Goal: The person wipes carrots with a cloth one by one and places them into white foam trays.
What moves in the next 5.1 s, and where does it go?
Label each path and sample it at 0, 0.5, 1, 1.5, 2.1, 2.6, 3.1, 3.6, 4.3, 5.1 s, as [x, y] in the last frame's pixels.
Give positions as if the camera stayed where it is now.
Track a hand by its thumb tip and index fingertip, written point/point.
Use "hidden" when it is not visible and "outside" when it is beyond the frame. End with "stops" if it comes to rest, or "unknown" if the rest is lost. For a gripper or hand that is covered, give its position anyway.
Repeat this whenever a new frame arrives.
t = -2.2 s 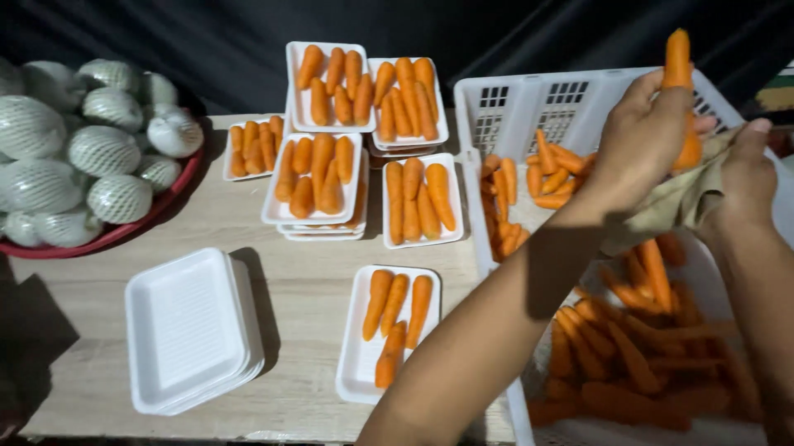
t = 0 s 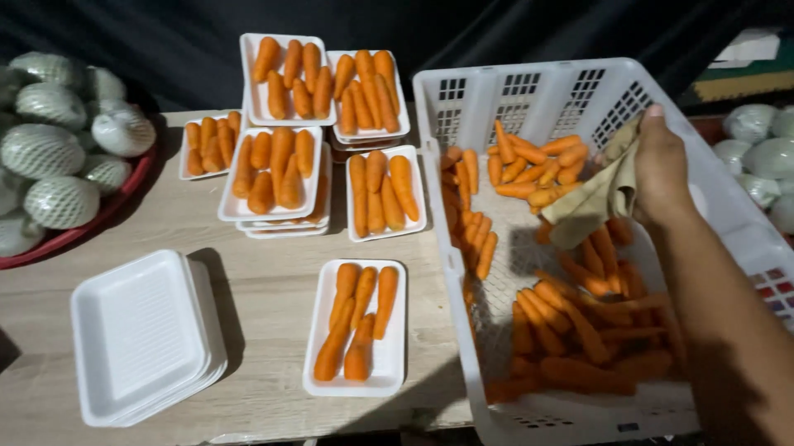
beige wiping cloth: [598, 192] [606, 189] [630, 174] [614, 183] [615, 185] [607, 194] [639, 194] [655, 173] [653, 171] [594, 176]
long yellowish carrot: [555, 195] [555, 195] [555, 195] [566, 186] [570, 161] [641, 133] [650, 160] [653, 142] [650, 117] [596, 131]
right hand: [659, 104]/[618, 123] [667, 98]/[626, 113] [709, 101]/[680, 123] [671, 105]/[674, 118] [671, 108]/[667, 121] [635, 114]/[631, 102] [713, 115]/[688, 123] [749, 105]/[713, 109] [715, 109]/[703, 110] [618, 103]/[633, 68]

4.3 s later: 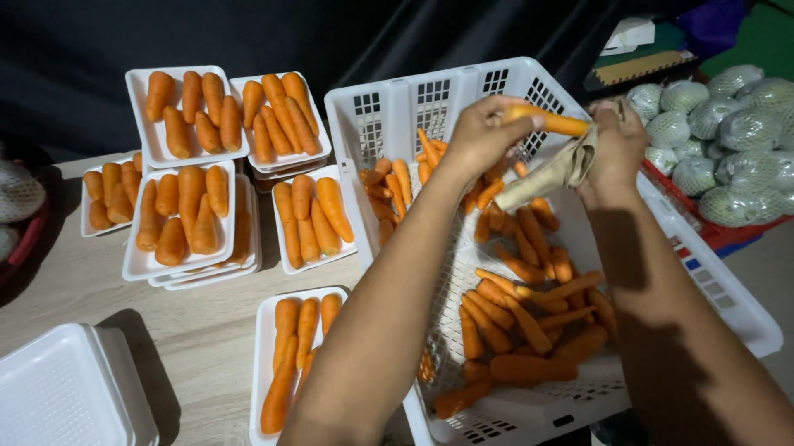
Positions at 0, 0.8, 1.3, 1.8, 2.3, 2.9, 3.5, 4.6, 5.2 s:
beige wiping cloth: [561, 167] [505, 183] [552, 177] [516, 189] [568, 169] [533, 192] [544, 196] [556, 178] [563, 187]
long yellowish carrot: [546, 120] [500, 139] [546, 148] [547, 148] [549, 149] [528, 172] [536, 150] [550, 153] [533, 149]
left hand: [538, 124]/[529, 112] [494, 98]/[514, 113] [547, 126]/[550, 126] [513, 113]/[523, 124] [542, 126]/[548, 141] [543, 125]/[534, 149] [532, 168]/[545, 137] [546, 185]/[539, 167] [510, 180]/[513, 149]
right hand: [600, 105]/[591, 107] [511, 113]/[520, 78] [597, 95]/[569, 107] [528, 111]/[525, 95] [594, 103]/[569, 109] [557, 104]/[548, 110] [550, 108]/[533, 140] [588, 104]/[590, 107] [567, 112]/[561, 120]

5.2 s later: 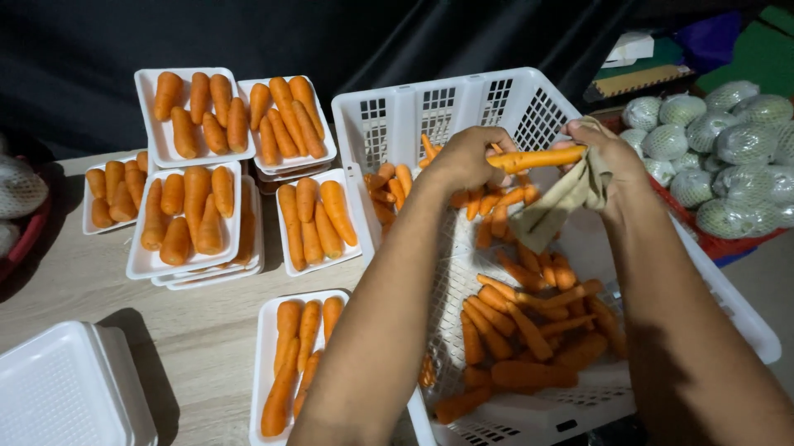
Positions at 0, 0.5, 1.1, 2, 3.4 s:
beige wiping cloth: [564, 196] [557, 188] [512, 219] [523, 235] [530, 230]
long yellowish carrot: [536, 159] [551, 146] [523, 47] [329, 379] [347, 374]
left hand: [513, 188]/[516, 158] [526, 175]/[532, 146] [534, 100]/[519, 83] [346, 414]/[318, 388] [265, 425]/[252, 404]
right hand: [569, 123]/[564, 131] [593, 105]/[544, 125] [513, 138]/[486, 150] [499, 160]/[506, 164] [503, 160]/[504, 170]

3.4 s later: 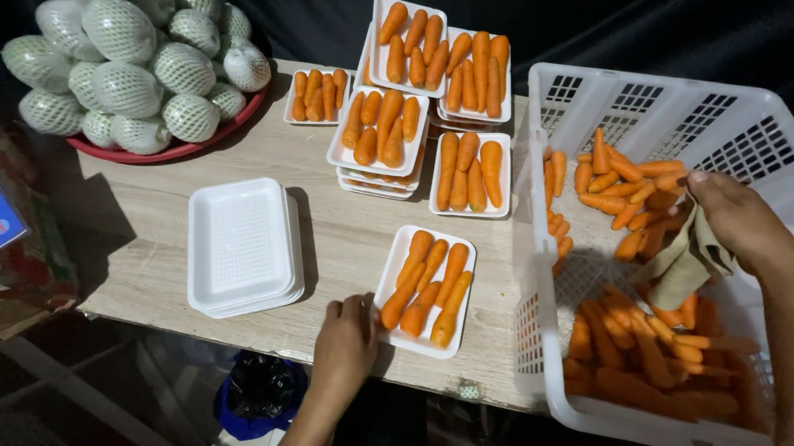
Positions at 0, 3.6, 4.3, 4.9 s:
beige wiping cloth: [686, 254] [677, 248] [775, 136] outside
white foam tray with carrots: [424, 291] [330, 66] stops
empty white foam tray: [239, 244] [305, 111] [779, 136] [714, 183]
left hand: [375, 316]/[367, 297] [254, 90]/[245, 75] [732, 199]/[710, 149] [643, 221]/[627, 185]
right hand: [692, 172]/[682, 185] [654, 174]/[666, 171] [774, 126]/outside outside

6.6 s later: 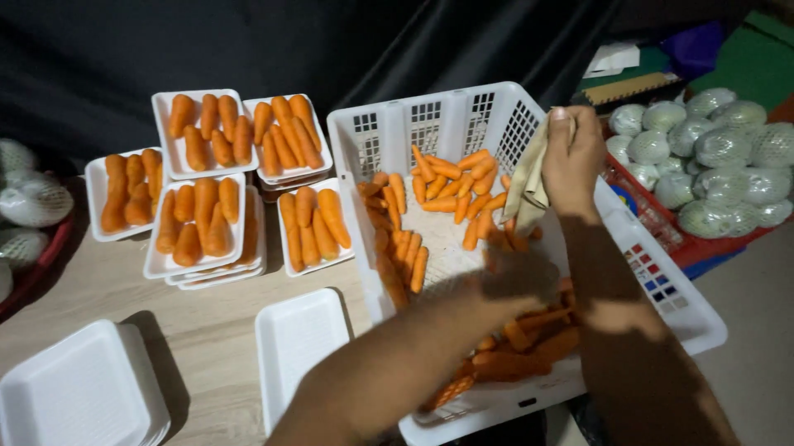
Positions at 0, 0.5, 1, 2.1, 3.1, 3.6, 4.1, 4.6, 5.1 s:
beige wiping cloth: [530, 176] [535, 160] [503, 195] [550, 186] [525, 203] [518, 178] [522, 189] [502, 201] [483, 200]
small slender carrot: hidden hidden [520, 124] [547, 157] [527, 158] [506, 154] [520, 156] [487, 129] [492, 128]
left hand: [559, 246]/[540, 246] [488, 190]/[476, 193] [504, 139]/[512, 158] [535, 167]/[535, 189] [520, 166]/[520, 185] [505, 167]/[508, 167] [511, 169]/[524, 153] [495, 119]/[494, 116] [482, 131]/[496, 136]
right hand: [562, 110]/[560, 120] [566, 106]/[565, 112] [500, 129]/[523, 105] [581, 125]/[562, 131] [542, 135]/[530, 139] [518, 124]/[516, 123] [545, 128]/[532, 134] [506, 129]/[497, 140] [489, 131]/[490, 104]

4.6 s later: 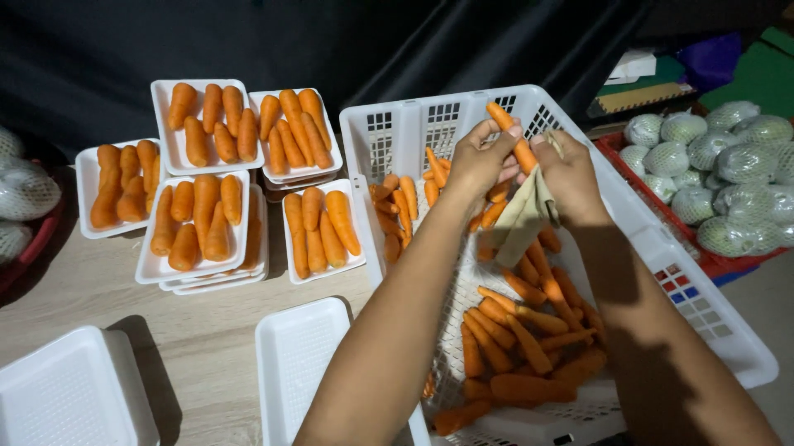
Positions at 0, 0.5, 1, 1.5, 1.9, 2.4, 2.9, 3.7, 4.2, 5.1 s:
beige wiping cloth: [524, 213] [505, 212] [548, 209] [505, 209] [545, 209] [535, 198] [545, 200] [542, 207] [550, 195] [528, 212]
small slender carrot: [512, 136] [517, 135] [521, 134] [526, 133] [560, 163] [534, 151] [540, 157] [548, 164] [561, 155] [532, 162]
left hand: [523, 126]/[521, 123] [504, 138]/[518, 143] [553, 176]/[557, 191] [507, 137]/[518, 144] [560, 174]/[565, 171] [525, 157]/[531, 155] [530, 163]/[545, 150] [554, 178]/[553, 158] [538, 179]/[541, 168] [514, 169]/[521, 158]
right hand: [533, 137]/[522, 148] [516, 139]/[517, 110] [580, 144]/[563, 145] [521, 137]/[532, 110] [574, 140]/[562, 141] [563, 126]/[547, 128] [558, 137]/[541, 144] [562, 129]/[561, 147] [604, 121]/[579, 133] [549, 130]/[522, 139]

